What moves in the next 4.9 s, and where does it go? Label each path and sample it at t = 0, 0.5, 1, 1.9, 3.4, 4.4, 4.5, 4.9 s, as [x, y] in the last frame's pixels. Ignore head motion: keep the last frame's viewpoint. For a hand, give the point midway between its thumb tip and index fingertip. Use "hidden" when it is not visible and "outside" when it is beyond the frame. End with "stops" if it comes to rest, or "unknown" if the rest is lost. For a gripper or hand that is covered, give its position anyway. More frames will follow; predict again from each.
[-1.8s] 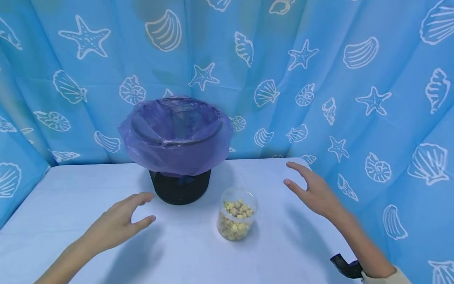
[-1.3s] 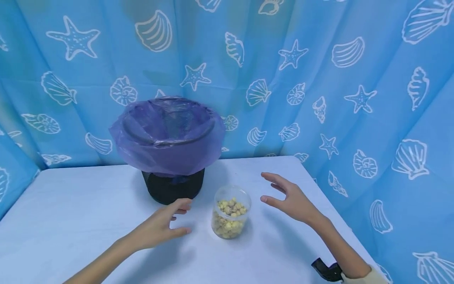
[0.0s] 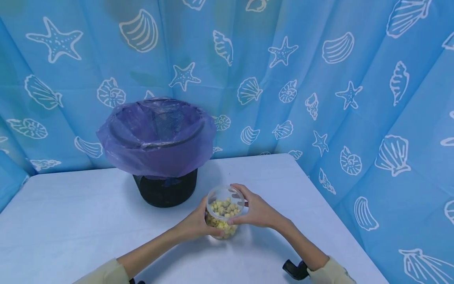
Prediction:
clear plastic jar: [223, 215] [225, 208] [224, 200] [225, 202] [222, 199] [218, 206] [218, 203] [216, 196]
clear round plastic lid: [226, 203] [228, 193] [228, 181] [229, 186] [227, 186] [225, 186] [221, 184] [219, 179]
yellow popcorn: [223, 218] [225, 210] [222, 201] [223, 203] [220, 199] [216, 209] [216, 204] [213, 198]
left hand: [223, 207] [226, 199] [226, 188] [228, 193] [227, 191] [223, 192] [221, 187] [218, 184]
right hand: [232, 199] [236, 191] [237, 179] [232, 183] [228, 182] [235, 181] [235, 180] [227, 177]

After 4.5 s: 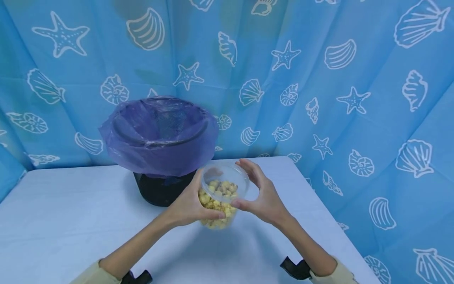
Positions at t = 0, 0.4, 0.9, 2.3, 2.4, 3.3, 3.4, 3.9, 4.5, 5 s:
clear plastic jar: [221, 201] [218, 195] [214, 198] [222, 211] [221, 209] [229, 222] [230, 225] [225, 204] [227, 209] [228, 210]
clear round plastic lid: [225, 182] [222, 178] [217, 182] [226, 193] [224, 191] [234, 203] [235, 206] [229, 185] [231, 191] [232, 193]
yellow popcorn: [219, 203] [216, 196] [212, 201] [221, 214] [220, 213] [227, 225] [229, 228] [224, 206] [225, 212] [226, 213]
left hand: [223, 186] [220, 183] [216, 189] [223, 201] [223, 198] [229, 206] [230, 208] [227, 194] [228, 199] [229, 200]
right hand: [238, 179] [230, 176] [228, 178] [234, 187] [235, 185] [239, 194] [242, 196] [241, 183] [239, 186] [243, 186]

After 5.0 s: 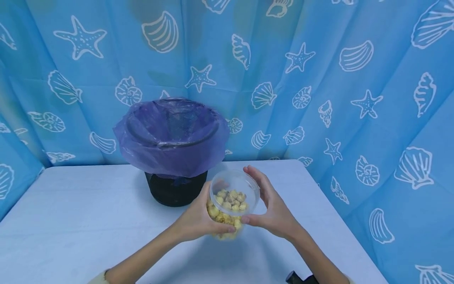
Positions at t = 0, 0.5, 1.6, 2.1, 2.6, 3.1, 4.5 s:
clear plastic jar: [230, 209] [233, 203] [233, 202] [234, 202] [237, 216] [234, 200] [232, 205]
clear round plastic lid: [235, 192] [239, 187] [238, 184] [240, 186] [244, 197] [240, 183] [238, 188]
yellow popcorn: [228, 211] [231, 205] [231, 204] [232, 204] [236, 219] [233, 201] [231, 207]
left hand: [232, 199] [236, 195] [235, 192] [237, 194] [239, 203] [239, 190] [235, 196]

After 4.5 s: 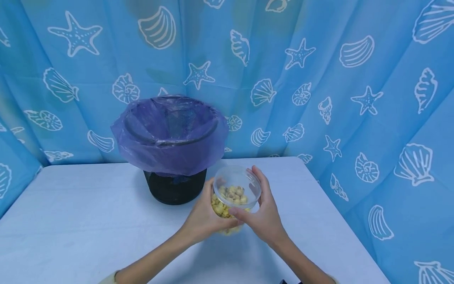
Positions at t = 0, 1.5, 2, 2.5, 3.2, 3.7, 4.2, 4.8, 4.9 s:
clear plastic jar: [231, 204] [203, 211] [190, 208] [178, 199] [142, 189] [130, 191] [126, 193] [104, 150] [101, 136]
clear round plastic lid: [237, 186] [252, 190] [251, 216] stops
yellow popcorn: [230, 205] [201, 215] [190, 210] [178, 202] [143, 193] [131, 195] [128, 197] [104, 153] [99, 138]
left hand: [235, 194] [206, 202] [194, 199] [182, 193] [149, 185] [137, 185] [133, 186] [112, 149] [110, 135]
right hand: [246, 183] [258, 184] [255, 202] [256, 212] [253, 197] [243, 139] [224, 109] [219, 108] [219, 108]

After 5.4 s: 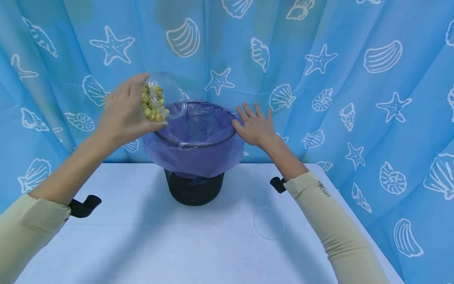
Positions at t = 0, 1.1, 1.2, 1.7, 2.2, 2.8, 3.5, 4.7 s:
clear plastic jar: [160, 98] [175, 101] [176, 104] [179, 108] [180, 107] [181, 107] [184, 108] [190, 111]
yellow popcorn: [152, 103] [171, 109] [174, 112] [187, 118] [186, 119] [186, 120] [204, 183] [204, 183]
left hand: [163, 103] [187, 108] [189, 110] [192, 113] unknown

